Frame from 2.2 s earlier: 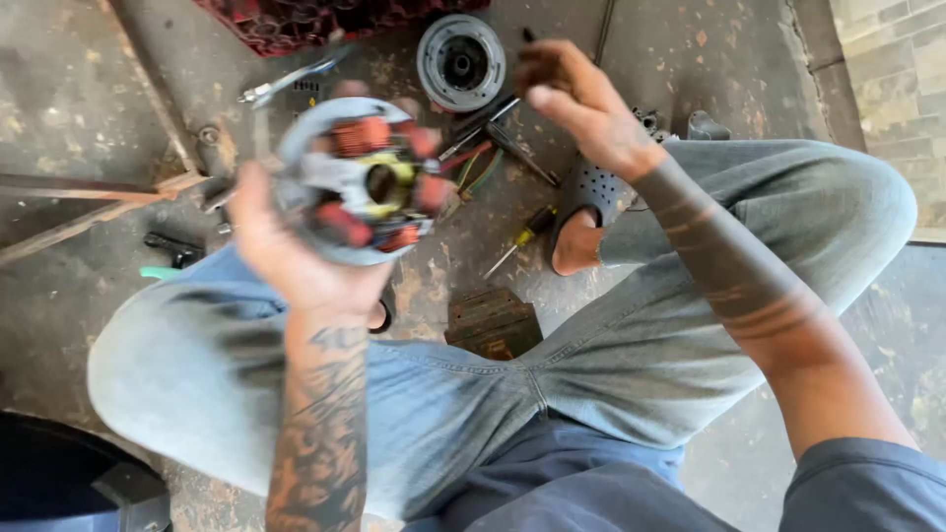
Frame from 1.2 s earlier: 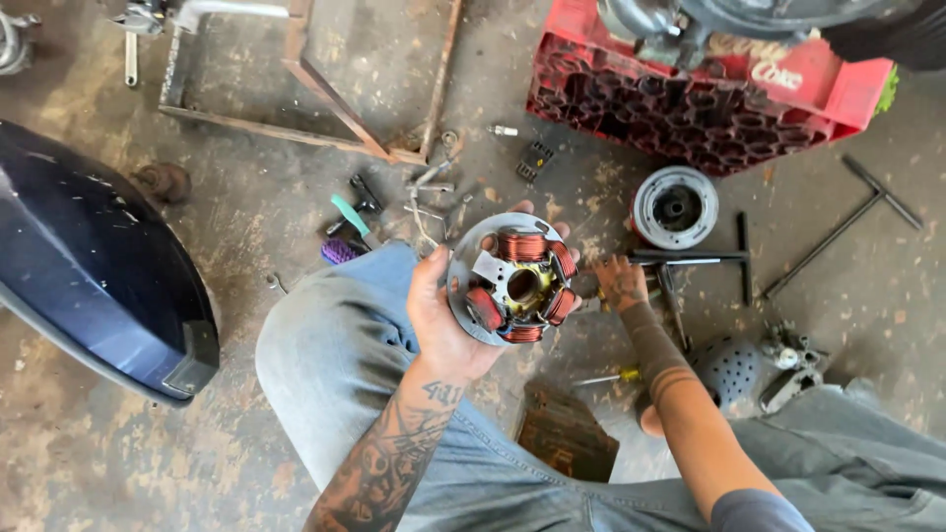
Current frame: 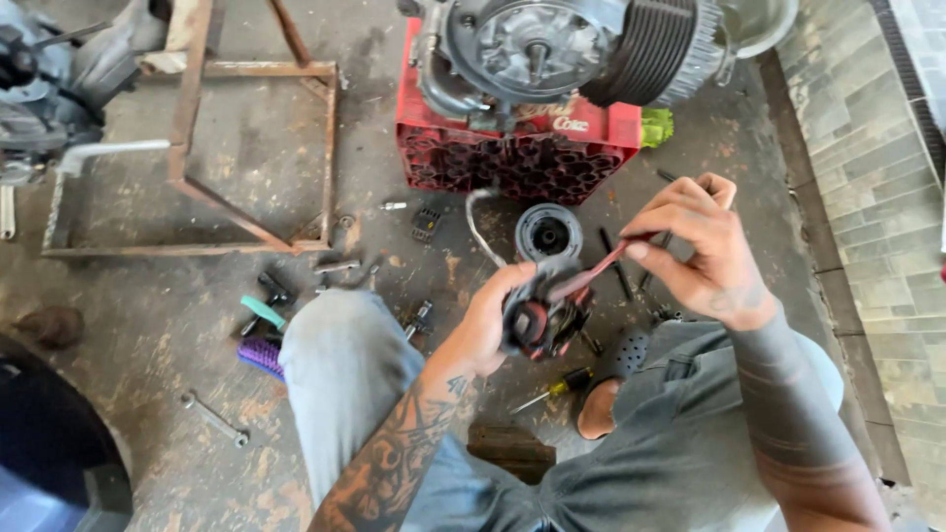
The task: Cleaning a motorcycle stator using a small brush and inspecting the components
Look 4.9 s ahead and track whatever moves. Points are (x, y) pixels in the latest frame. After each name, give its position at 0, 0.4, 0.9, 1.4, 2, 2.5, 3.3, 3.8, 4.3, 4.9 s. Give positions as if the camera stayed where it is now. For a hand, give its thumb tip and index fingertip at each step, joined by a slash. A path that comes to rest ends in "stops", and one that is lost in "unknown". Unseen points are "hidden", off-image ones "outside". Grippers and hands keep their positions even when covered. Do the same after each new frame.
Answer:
round stator with copper coils: (545, 309) (556, 337) (543, 317) (545, 302) (532, 284) (503, 264) (512, 268) (511, 270) (529, 280) (543, 291)
small red-handled brush: (603, 265) (599, 257) (624, 249) (638, 234) (624, 272) (624, 258) (585, 313) (584, 298) (622, 240) (608, 283)
left hand: (525, 267)/(577, 275) (555, 281)/(571, 313) (509, 266)/(574, 274) (513, 251)/(563, 251) (479, 259)/(554, 237) (434, 240)/(510, 201) (449, 245)/(521, 207) (456, 248)/(520, 211) (493, 270)/(536, 239) (507, 290)/(564, 230)
right hand: (621, 251)/(618, 234) (597, 243)/(606, 238) (628, 241)/(632, 234) (634, 225)/(642, 217) (621, 267)/(636, 246) (627, 254)/(638, 231) (592, 301)/(611, 282) (597, 283)/(613, 271) (638, 228)/(657, 216) (612, 272)/(630, 253)

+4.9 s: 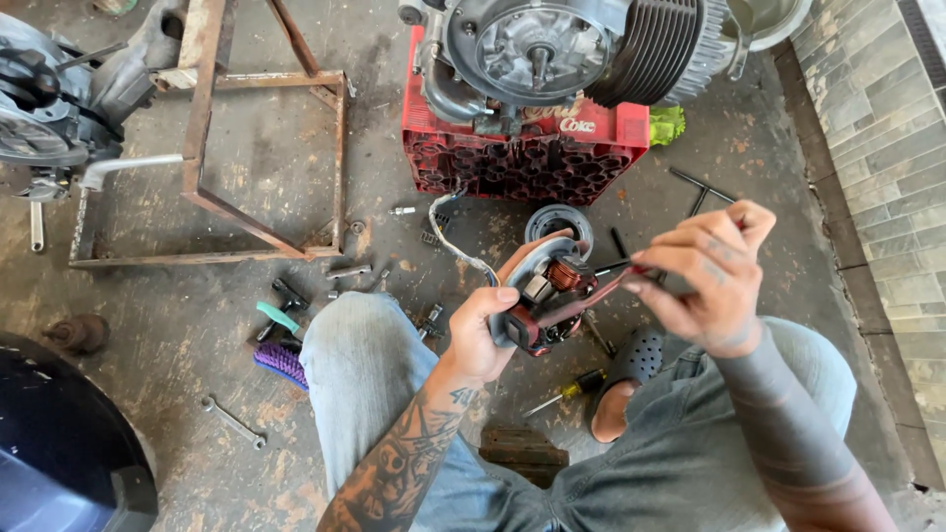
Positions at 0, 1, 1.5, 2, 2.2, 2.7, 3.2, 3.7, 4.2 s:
round stator with copper coils: (545, 296) (567, 322) (562, 321) (569, 336) (570, 334) (565, 335) (548, 302) (518, 283) (498, 266)
small red-handled brush: (608, 288) (627, 276) (642, 243) (576, 306) (624, 258) (578, 302) (609, 238) (600, 231) (615, 233)
left hand: (508, 295)/(567, 235) (530, 344)/(592, 259) (531, 325)/(585, 255) (532, 285)/(572, 279) (543, 272)/(593, 284) (533, 284)/(567, 289) (509, 253)/(561, 243) (449, 246)/(527, 212) (430, 243)/(507, 200)
right hand: (616, 277)/(635, 258) (635, 265)/(633, 253) (655, 227)/(658, 217) (586, 283)/(589, 275) (635, 243)/(638, 239) (582, 287)/(587, 278) (623, 228)/(629, 223) (615, 230)/(613, 232) (636, 234)/(635, 225)

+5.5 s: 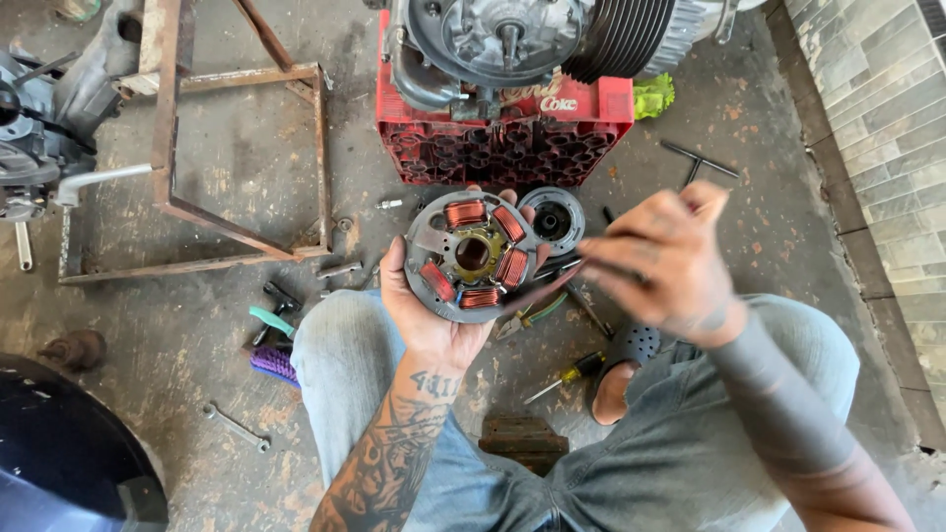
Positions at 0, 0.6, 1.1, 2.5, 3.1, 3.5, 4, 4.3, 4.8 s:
round stator with copper coils: (470, 256) (457, 248) (456, 250) (489, 257) (494, 272) (486, 257) (514, 260) (530, 268) (529, 277)
small red-handled brush: (566, 276) (556, 277) (560, 261) (511, 316) (503, 318) (561, 298) (580, 284) (591, 267) (597, 261)
left hand: (396, 237)/(488, 193) (384, 239)/(464, 184) (395, 245)/(457, 187) (427, 280)/(464, 207) (466, 310)/(441, 215) (473, 285)/(455, 193) (510, 291)/(493, 196) (523, 292)/(514, 202) (492, 290)/(516, 202)
right hand: (583, 271)/(580, 248) (568, 271)/(569, 253) (575, 263)/(572, 242) (524, 324)/(527, 318) (522, 342)/(530, 345) (595, 311)/(583, 292) (608, 276)/(592, 261) (615, 255)/(607, 238) (611, 260)/(612, 228)

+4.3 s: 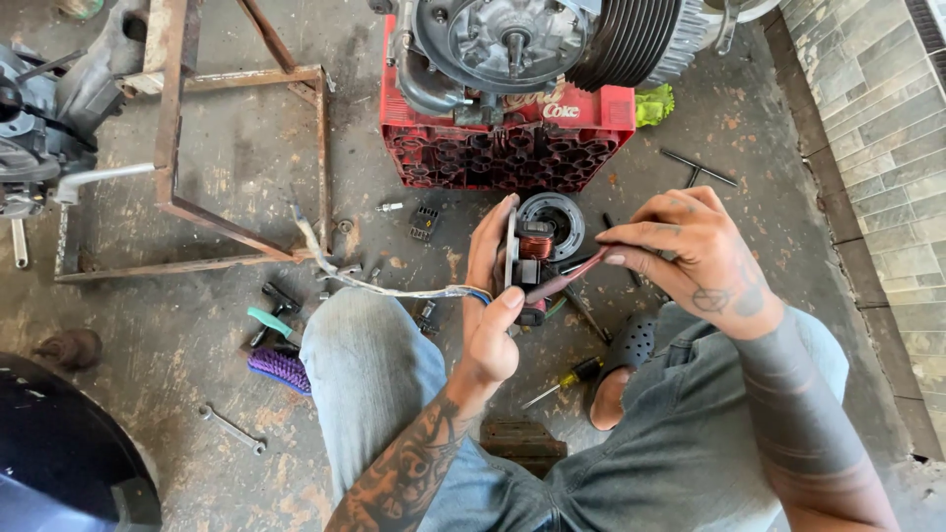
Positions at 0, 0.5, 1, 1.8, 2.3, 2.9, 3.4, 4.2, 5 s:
round stator with copper coils: (525, 266) (524, 275) (545, 291) (567, 315) (567, 316) (569, 321) (564, 326) (554, 296) (511, 258)
small red-handled brush: (585, 266) (591, 261) (600, 245) (606, 250) (590, 259) (589, 275) (614, 250) (629, 200) (605, 203)
left hand: (517, 290)/(510, 201) (487, 287)/(512, 201) (494, 277)/(561, 223) (516, 243)/(594, 261) (509, 243)/(592, 259) (516, 249)/(592, 261) (516, 245)/(593, 258) (460, 254)/(570, 226) (438, 231)/(490, 191)
right hand: (609, 255)/(602, 237) (606, 260)/(606, 228) (613, 243)/(631, 221) (623, 250)/(633, 241) (610, 260)/(622, 247) (610, 274)/(620, 258) (634, 243)/(644, 228) (651, 204)/(662, 198) (590, 258)/(578, 227)

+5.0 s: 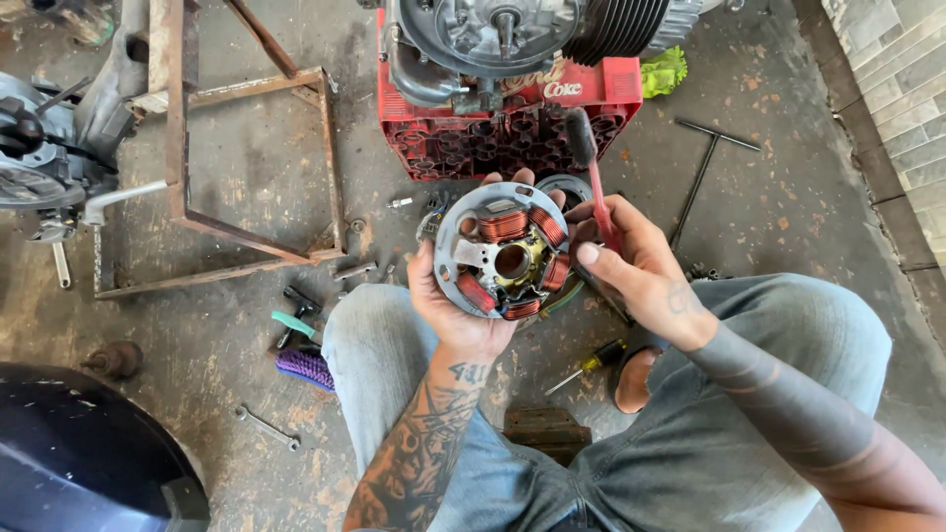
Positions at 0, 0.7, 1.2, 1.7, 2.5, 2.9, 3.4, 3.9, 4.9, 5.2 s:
round stator with copper coils: (503, 253) (504, 258) (504, 255) (490, 247) (463, 240) (455, 243) (460, 244) (470, 245) (558, 287) (562, 290)
small red-handled brush: (597, 189) (588, 198) (583, 201) (604, 225) (522, 309) (526, 308) (527, 311) (527, 314) (592, 230) (607, 225)
left hand: (426, 231)/(477, 186) (406, 232)/(502, 179) (420, 214)/(486, 181) (394, 221)/(485, 170) (364, 233)/(441, 165) (357, 243)/(424, 166) (362, 245)/(434, 167) (373, 245)/(446, 168) (495, 242)/(583, 216) (498, 238)/(594, 220)
right hand: (584, 247)/(572, 215) (560, 281)/(565, 234) (559, 280)/(563, 237) (601, 270)/(593, 225) (556, 319)/(547, 286) (562, 315)/(552, 279) (565, 310)/(553, 276) (565, 312)/(553, 279) (615, 221)/(602, 205) (626, 217)/(609, 200)

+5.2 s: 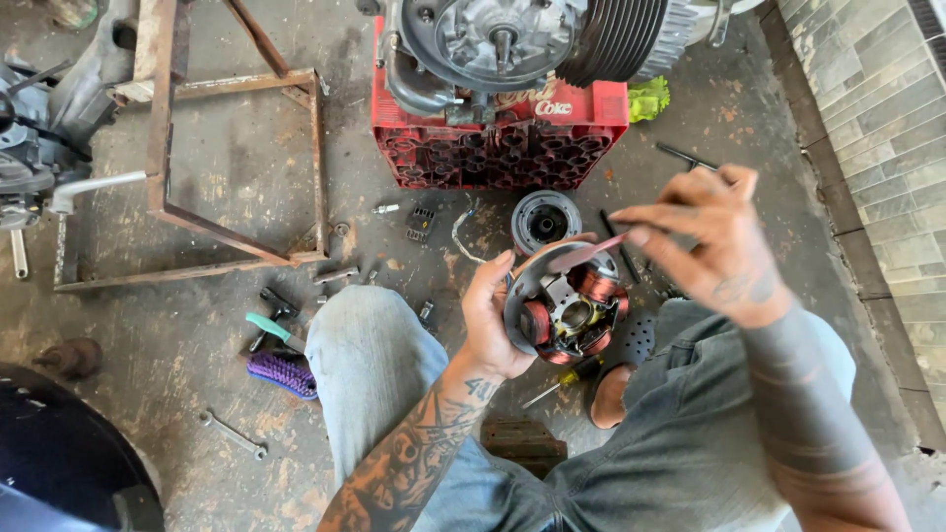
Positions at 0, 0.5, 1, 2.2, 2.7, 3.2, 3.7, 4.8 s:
round stator with copper coils: (565, 304) (550, 297) (506, 273) (472, 243) (495, 255) (502, 261) (499, 267) (521, 281)
small red-handled brush: (609, 242) (618, 227) (603, 215) (518, 293) (527, 308) (609, 258) (611, 269) (598, 221)
left hand: (504, 250)/(597, 237) (478, 239)/(578, 228) (411, 239)/(517, 200) (391, 245)/(450, 191) (405, 244)/(472, 190) (425, 232)/(501, 191) (422, 237)/(506, 194) (440, 242)/(542, 213)
right hand: (628, 236)/(612, 218) (636, 223)/(625, 213) (622, 222)/(614, 210) (542, 299)/(537, 286) (549, 309)/(570, 316) (634, 253)/(640, 235) (640, 259)/(645, 237) (632, 225)/(636, 206)

